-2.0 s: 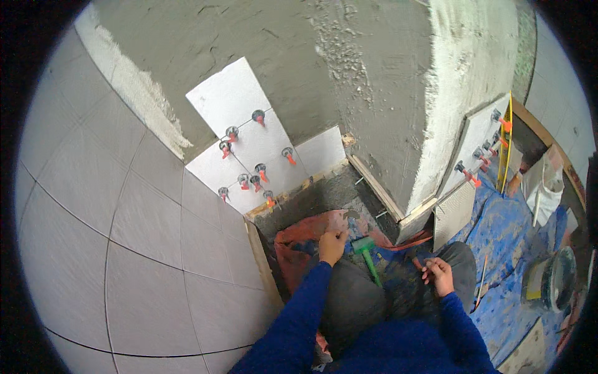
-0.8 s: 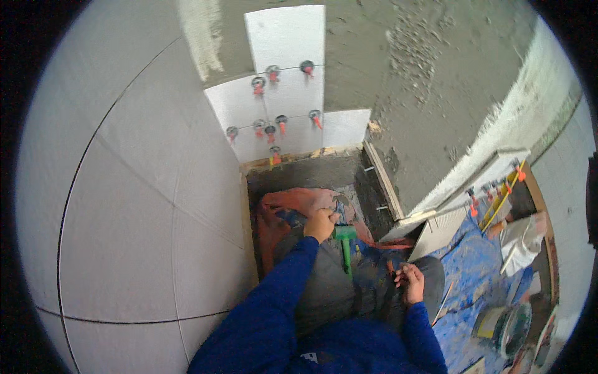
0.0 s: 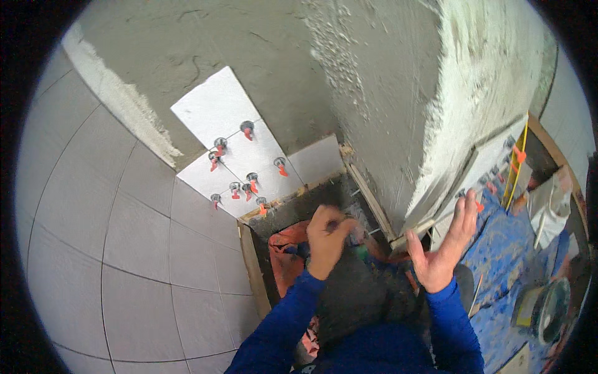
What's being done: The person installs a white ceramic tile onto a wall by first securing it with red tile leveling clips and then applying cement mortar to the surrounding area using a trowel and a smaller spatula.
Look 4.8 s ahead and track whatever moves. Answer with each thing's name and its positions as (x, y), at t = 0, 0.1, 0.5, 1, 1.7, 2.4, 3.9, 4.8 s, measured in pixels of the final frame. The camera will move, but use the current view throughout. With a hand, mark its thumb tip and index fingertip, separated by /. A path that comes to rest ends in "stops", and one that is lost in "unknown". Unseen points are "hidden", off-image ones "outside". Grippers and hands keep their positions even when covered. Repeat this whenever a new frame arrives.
left hand: (354, 221)/(341, 215) (389, 204)/(360, 172) (387, 162)/(373, 128) (214, 98)/(199, 80) (214, 99)/(201, 80) (342, 235)/(342, 241) (326, 113)/(308, 86) (403, 203)/(389, 185)
right hand: (417, 230)/(456, 202) (408, 201)/(455, 170) (403, 184)/(443, 163) (395, 187)/(433, 163) (401, 187)/(443, 165) (418, 181)/(461, 164) (465, 370)/(469, 371) (500, 251)/(507, 235)

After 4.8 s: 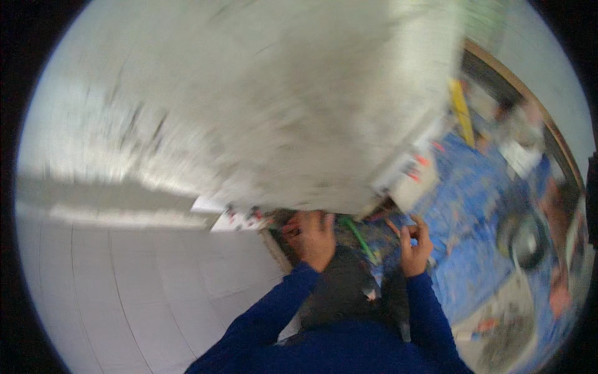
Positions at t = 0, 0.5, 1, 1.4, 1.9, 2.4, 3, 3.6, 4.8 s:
orange-handled pointed trowel: (496, 318) (496, 318) (496, 318) (496, 318) (497, 317) (524, 319) hidden hidden (214, 341)
trowel with blue and white handle: (477, 335) (477, 335) (477, 335) (473, 330) (492, 342) (509, 342) outside hidden (312, 254)
left hand: (330, 221)/(322, 211) (347, 274)/(346, 266) (447, 313)/(443, 309) (485, 313)/(485, 307) (493, 322)/(489, 317) (523, 319)/(519, 316) unknown
right hand: (404, 233)/(413, 219) outside (464, 340)/(459, 344) (464, 328)/(459, 333) (489, 339)/(485, 341) (504, 342)/(500, 343) (498, 373)/outside unknown

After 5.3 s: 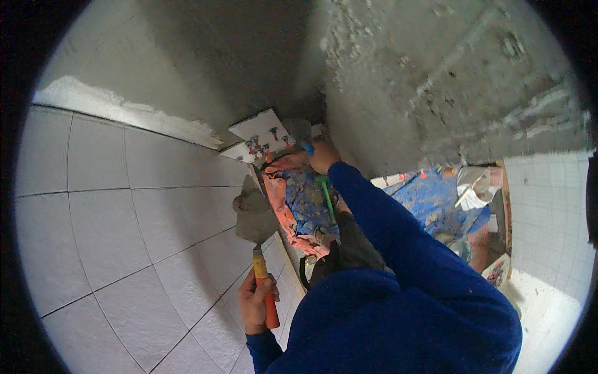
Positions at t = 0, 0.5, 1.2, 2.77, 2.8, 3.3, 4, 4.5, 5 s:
orange-handled pointed trowel: (258, 247) (254, 239) (257, 247) (252, 242) (252, 241) (247, 239) (251, 236) (254, 259) (256, 230)
trowel with blue and white handle: (305, 144) (321, 174) (265, 171) (277, 188) (284, 193) (326, 201) (289, 242) (328, 228) (330, 219)
left hand: (268, 280)/(265, 266) (266, 265)/(263, 251) (271, 273)/(264, 260) (266, 268)/(261, 254) (265, 268)/(261, 254) (260, 277)/(257, 252) (275, 279)/(259, 253) (265, 278)/(262, 266) (266, 249)/(266, 235)
right hand: (306, 157)/(311, 149) (323, 187)/(322, 167) (262, 167)/(263, 170) (280, 207)/(277, 188) (290, 211)/(285, 190) (336, 217)/(327, 197) (309, 271)/(296, 232) (343, 247)/(336, 222) (341, 248)/(335, 226)

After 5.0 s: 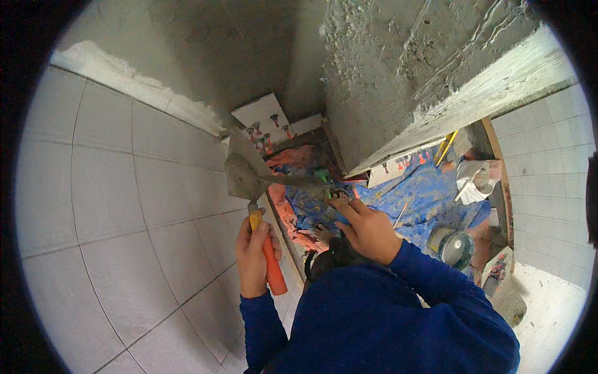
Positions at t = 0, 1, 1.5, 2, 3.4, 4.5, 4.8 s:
orange-handled pointed trowel: (253, 205) (256, 170) (258, 171) (249, 174) (234, 175) stops
trowel with blue and white handle: (329, 194) (316, 198) (303, 183) (314, 154) (294, 154) (312, 130) (286, 139)
left hand: (263, 223)/(264, 212) (262, 186)/(261, 180) (263, 193)/(262, 185) (251, 193)/(254, 183) (237, 191)/(237, 182) stops
right hand: (342, 225)/(335, 200) (317, 198)/(314, 203) (306, 183)/(299, 190) (316, 162)/(307, 159) (288, 158)/(295, 146) (310, 142)/(306, 134) (286, 144)/(286, 138)

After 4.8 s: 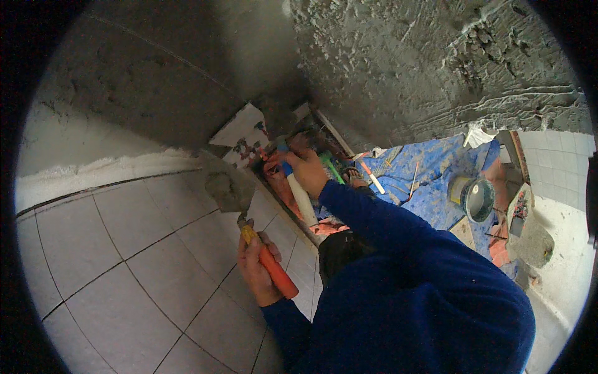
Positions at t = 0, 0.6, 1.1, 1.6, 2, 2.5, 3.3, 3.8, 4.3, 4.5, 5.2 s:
orange-handled pointed trowel: (243, 218) (249, 214) (264, 210) (261, 212) (256, 220) (242, 214) (260, 210) (238, 217) stops
trowel with blue and white handle: (283, 151) (326, 203) (323, 202) (326, 198) (328, 173) (340, 182) (329, 174) (315, 141) (302, 136) (306, 129) (305, 108)
left hand: (256, 238)/(252, 222) (266, 233)/(259, 219) (281, 234)/(269, 216) (274, 234)/(267, 217) (259, 247)/(265, 227) (258, 243)/(253, 222) (278, 240)/(260, 220) (258, 236)/(249, 225) stops
right hand: (286, 158)/(283, 150) (336, 209)/(330, 212) (337, 208)/(329, 211) (342, 213)/(326, 192) (336, 184)/(324, 164) (352, 194)/(342, 172) (328, 187)/(326, 163) (317, 153)/(319, 135) (304, 147)/(309, 137) (306, 143)/(311, 135) (314, 123)/(307, 110)

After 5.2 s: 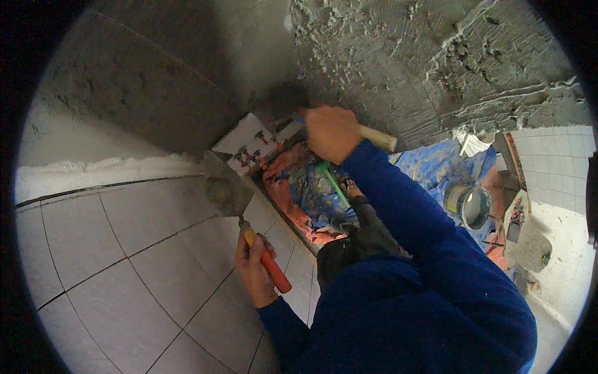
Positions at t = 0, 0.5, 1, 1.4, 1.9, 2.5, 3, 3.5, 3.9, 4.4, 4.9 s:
orange-handled pointed trowel: (241, 220) (245, 218) (249, 212) (254, 215) (242, 221) (248, 222) (247, 222) (254, 220) (269, 227) (281, 241) (284, 236)
trowel with blue and white handle: (304, 118) (322, 191) (309, 188) (318, 183) (314, 152) (310, 151) (308, 146) (298, 141) (314, 147) (297, 134) (298, 128)
left hand: (258, 238)/(253, 228) (261, 237)/(256, 226) (273, 236)/(259, 224) (273, 239)/(263, 224) (260, 242)/(250, 229) (265, 243)/(255, 230) (265, 242)/(256, 230) (268, 238)/(262, 228) (282, 239)/(276, 231) (293, 252)/(289, 245) (294, 248)/(291, 242)
right hand: (312, 132)/(306, 120) (330, 202)/(328, 185) (315, 201)/(313, 186) (316, 193)/(317, 172) (313, 159)/(318, 150) (309, 159)/(315, 153) (307, 156)/(309, 150) (297, 161)/(301, 146) (319, 157)/(320, 146) (301, 152)/(307, 134) (306, 133)/(311, 129)

